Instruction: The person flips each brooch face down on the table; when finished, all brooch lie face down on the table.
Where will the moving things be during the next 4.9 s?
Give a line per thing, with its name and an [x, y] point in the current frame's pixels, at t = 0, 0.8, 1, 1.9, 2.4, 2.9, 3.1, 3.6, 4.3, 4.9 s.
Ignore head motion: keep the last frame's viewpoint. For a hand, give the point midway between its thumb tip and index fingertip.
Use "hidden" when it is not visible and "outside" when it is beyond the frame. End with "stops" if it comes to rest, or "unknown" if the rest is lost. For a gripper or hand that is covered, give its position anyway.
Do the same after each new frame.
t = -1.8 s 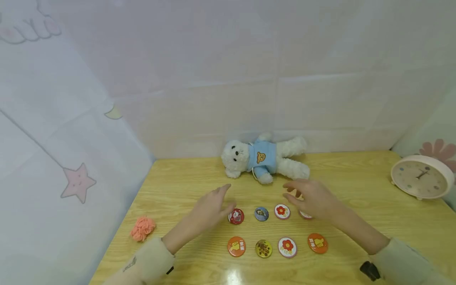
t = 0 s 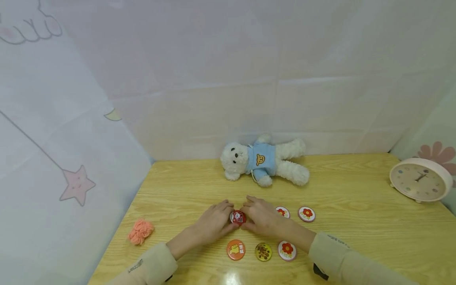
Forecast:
dark red cartoon brooch: [237, 218] [236, 206] [237, 205] [235, 205] [235, 210] [236, 219] [236, 220] [235, 219] [238, 216] hidden
left hand: [230, 217] [229, 211] [229, 207] [229, 205] [230, 213] [230, 222] [230, 222] [229, 218] [245, 208] [255, 214]
right hand: [234, 219] [233, 207] [233, 203] [232, 201] [230, 211] [232, 220] [232, 221] [231, 217] [254, 209] [262, 216]

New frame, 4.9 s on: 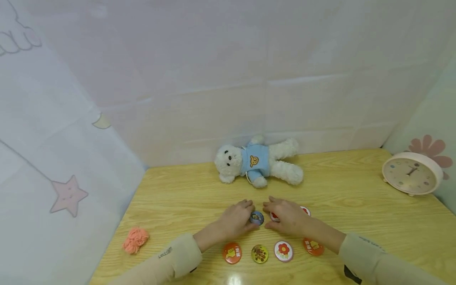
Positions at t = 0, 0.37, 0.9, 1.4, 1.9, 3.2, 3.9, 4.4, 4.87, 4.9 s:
blue brooch: [257, 218] [257, 218] [257, 216] [255, 209] [255, 206] [255, 207] [258, 214] stops
right hand: [258, 218] [257, 218] [255, 217] [251, 211] [253, 207] [249, 209] [252, 215] stops

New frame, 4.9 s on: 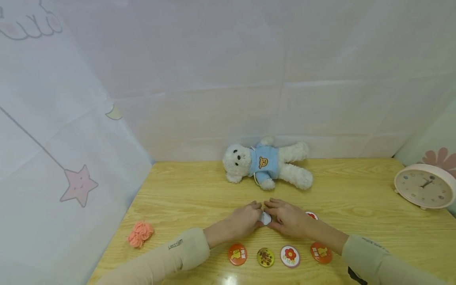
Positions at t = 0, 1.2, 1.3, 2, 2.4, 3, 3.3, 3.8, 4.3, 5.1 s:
white brooch with red flower: [286, 216] [286, 216] [289, 219] [287, 219] [286, 218] [285, 218] [285, 214] [283, 203] [282, 202] [281, 198]
left hand: [257, 219] [283, 217] [282, 218] [274, 222] [275, 222] [275, 220] [274, 218] [273, 207] [272, 203] [274, 200]
right hand: [260, 217] [289, 216] [288, 216] [281, 217] [280, 218] [279, 218] [277, 216] [276, 206] [276, 202] [277, 201]

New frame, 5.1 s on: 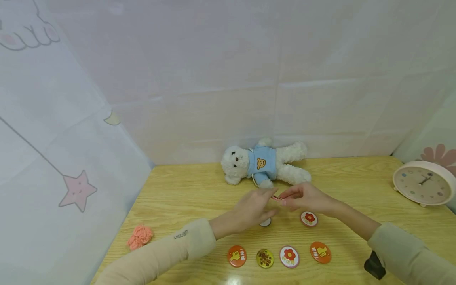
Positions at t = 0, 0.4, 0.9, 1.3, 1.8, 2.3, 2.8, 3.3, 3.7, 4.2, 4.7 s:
white brooch with red flower: [279, 199] [279, 202] [279, 203] [279, 205] [276, 208] [280, 211] [283, 216] [284, 217] hidden hidden hidden
left hand: [272, 201] [272, 197] [272, 201] [274, 209] [271, 212] [273, 214] [270, 213] [273, 213] [292, 219] [298, 219] [299, 220]
right hand: [275, 201] [275, 204] [277, 206] [276, 207] [271, 208] [275, 213] [278, 218] [284, 213] [299, 218] [301, 216] [304, 218]

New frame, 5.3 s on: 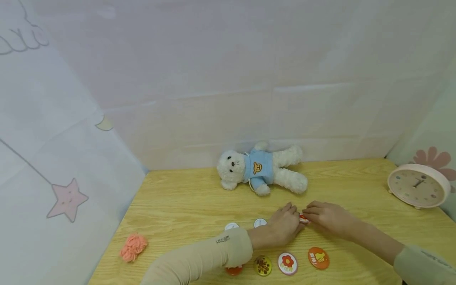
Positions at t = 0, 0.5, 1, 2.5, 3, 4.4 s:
left hand: [295, 221] [293, 216] [295, 212] [295, 222] [297, 225] [300, 252]
right hand: [302, 219] [298, 211] [298, 208] [296, 222] [298, 222] [311, 256]

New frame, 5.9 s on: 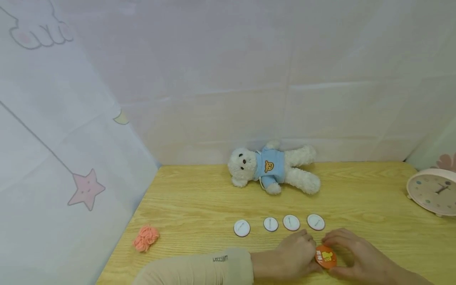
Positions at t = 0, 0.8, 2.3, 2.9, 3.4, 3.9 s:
orange thumbs-up brooch: [326, 256] [324, 254] [328, 242] [322, 247] [333, 249] [331, 247]
left hand: [312, 263] [317, 263] [321, 242] [312, 246] [300, 253] [298, 263]
right hand: [318, 257] [319, 255] [325, 236] [311, 246] [323, 251] [322, 248]

